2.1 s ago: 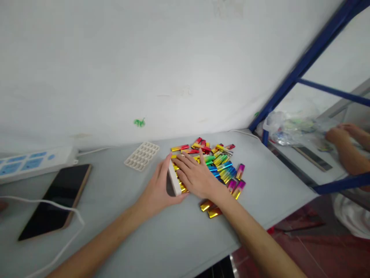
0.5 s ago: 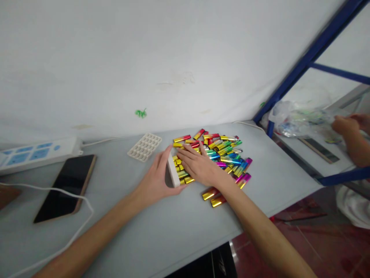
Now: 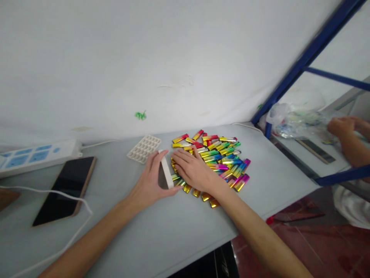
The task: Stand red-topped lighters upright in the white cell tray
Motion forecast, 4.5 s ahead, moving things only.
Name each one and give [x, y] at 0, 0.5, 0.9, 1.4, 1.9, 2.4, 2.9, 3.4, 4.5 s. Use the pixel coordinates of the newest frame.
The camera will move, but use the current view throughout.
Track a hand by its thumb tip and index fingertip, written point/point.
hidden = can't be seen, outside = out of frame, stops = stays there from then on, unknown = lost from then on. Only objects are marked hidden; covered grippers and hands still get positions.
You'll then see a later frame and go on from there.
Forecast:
white cell tray section: [166, 171] [161, 169] [136, 188] [147, 186] [156, 159] [131, 154] [127, 203] [157, 162] [157, 189]
white cell tray section: [144, 149] [144, 149] [144, 149] [144, 149] [144, 149] [144, 149] [144, 149] [151, 152] [151, 166]
left hand: [179, 183]/[169, 151] [173, 180]/[164, 158] [149, 201]/[133, 172] [134, 209]/[139, 190] [156, 170]/[149, 166] [136, 168]/[134, 155] [128, 225]/[136, 205] [157, 175]/[160, 168] [154, 200]/[163, 176]
right hand: [175, 167]/[169, 159] [176, 168]/[169, 162] [181, 165]/[170, 161] [178, 166]/[172, 162] [178, 163]/[173, 161] [177, 163]/[172, 162] [180, 159]/[176, 157] [181, 157]/[177, 157] [189, 154]/[184, 153]

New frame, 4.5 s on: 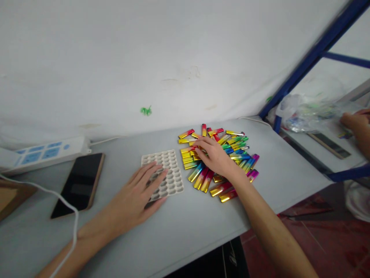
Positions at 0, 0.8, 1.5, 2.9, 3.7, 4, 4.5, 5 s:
white cell tray section: [160, 161] [159, 162] [161, 158] [155, 160] [153, 163] [148, 165] [151, 162] [155, 159]
red and gold lighter: hidden hidden hidden [202, 146] [202, 143] [199, 143] [196, 132] [181, 150]
left hand: [163, 194]/[171, 172] [162, 197]/[172, 175] [164, 192]/[172, 170] [158, 190]/[161, 165] [159, 190]/[161, 167] [160, 192]/[161, 168] stops
right hand: [196, 149]/[191, 148] [195, 150]/[189, 147] [215, 149]/[208, 155] [209, 143]/[206, 140] [204, 141]/[204, 142] [199, 144]/[203, 143] [197, 123]/[198, 122] [176, 134]/[179, 156]

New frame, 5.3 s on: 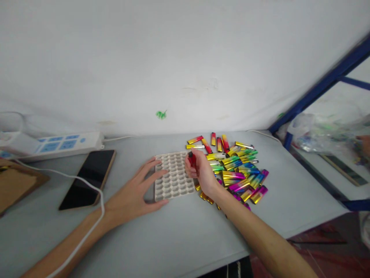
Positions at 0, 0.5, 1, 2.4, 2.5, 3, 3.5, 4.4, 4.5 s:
red and gold lighter: [192, 161] [191, 157] [189, 155] [157, 151] stops
red and gold lighter: hidden hidden hidden [198, 157] [198, 157] [198, 156] [200, 143] [191, 161] [190, 161]
right hand: [189, 145]/[191, 167] [183, 154]/[189, 169] [180, 152]/[185, 161] [192, 140]/[190, 138] [200, 146]/[199, 146] [199, 158]/[202, 157] [195, 142]/[196, 143] [176, 156]/[188, 170] [177, 156]/[188, 171]

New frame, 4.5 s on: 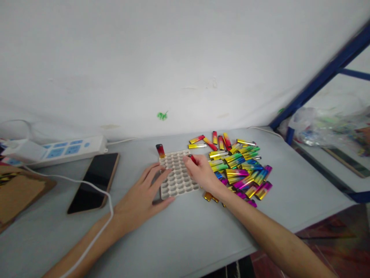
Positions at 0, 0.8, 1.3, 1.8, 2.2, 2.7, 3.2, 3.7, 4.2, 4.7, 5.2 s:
white cell tray section: [175, 162] [175, 166] [174, 168] [173, 165] [176, 162] [176, 162] [176, 163] [174, 162] [174, 162] [170, 167] [169, 169]
red and gold lighter: [194, 160] [167, 153] [163, 156] stops
red and gold lighter: [221, 142] [221, 142] [221, 142] [221, 142] [219, 142] [216, 141] [183, 155] [180, 164] [181, 165] [171, 162] [162, 163]
right hand: [180, 156]/[191, 170] [166, 153]/[172, 159] [160, 156]/[165, 156] [159, 158]/[164, 155] [208, 143]/[206, 143] [210, 142]/[210, 141] [178, 144]/[178, 144] [169, 158]/[179, 173] [172, 163]/[181, 173] [168, 158]/[170, 164] [164, 162]/[164, 164]

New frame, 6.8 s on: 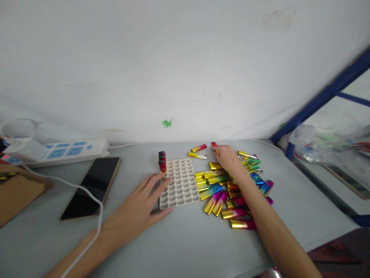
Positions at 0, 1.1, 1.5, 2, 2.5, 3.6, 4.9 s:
red and gold lighter: [215, 148] [192, 168] [188, 169] [188, 173] [178, 169] [163, 172] [161, 171]
red and gold lighter: [199, 148] [199, 148] [199, 148] [199, 148] [199, 148] [199, 148] [188, 166]
right hand: [214, 152]/[210, 150] [189, 150]/[187, 175] [178, 165]/[187, 182] [176, 169]/[184, 183] [173, 165]/[178, 174] [168, 173]/[173, 174] [185, 156]/[185, 159]

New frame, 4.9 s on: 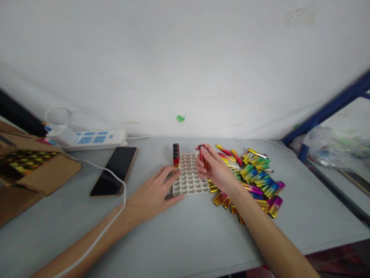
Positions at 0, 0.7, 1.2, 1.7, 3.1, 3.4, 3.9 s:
red and gold lighter: [203, 156] [207, 162] [188, 167] [180, 165] [177, 165] stops
left hand: [181, 194]/[183, 174] [181, 194]/[184, 173] [182, 195]/[184, 174] [181, 194]/[178, 184] [178, 191]/[178, 181] stops
right hand: [200, 147]/[197, 152] [197, 159]/[203, 170] [184, 164]/[184, 165] [181, 164]/[177, 163] [181, 168]/[180, 169] [215, 151]/[213, 154] [235, 156]/[234, 154]

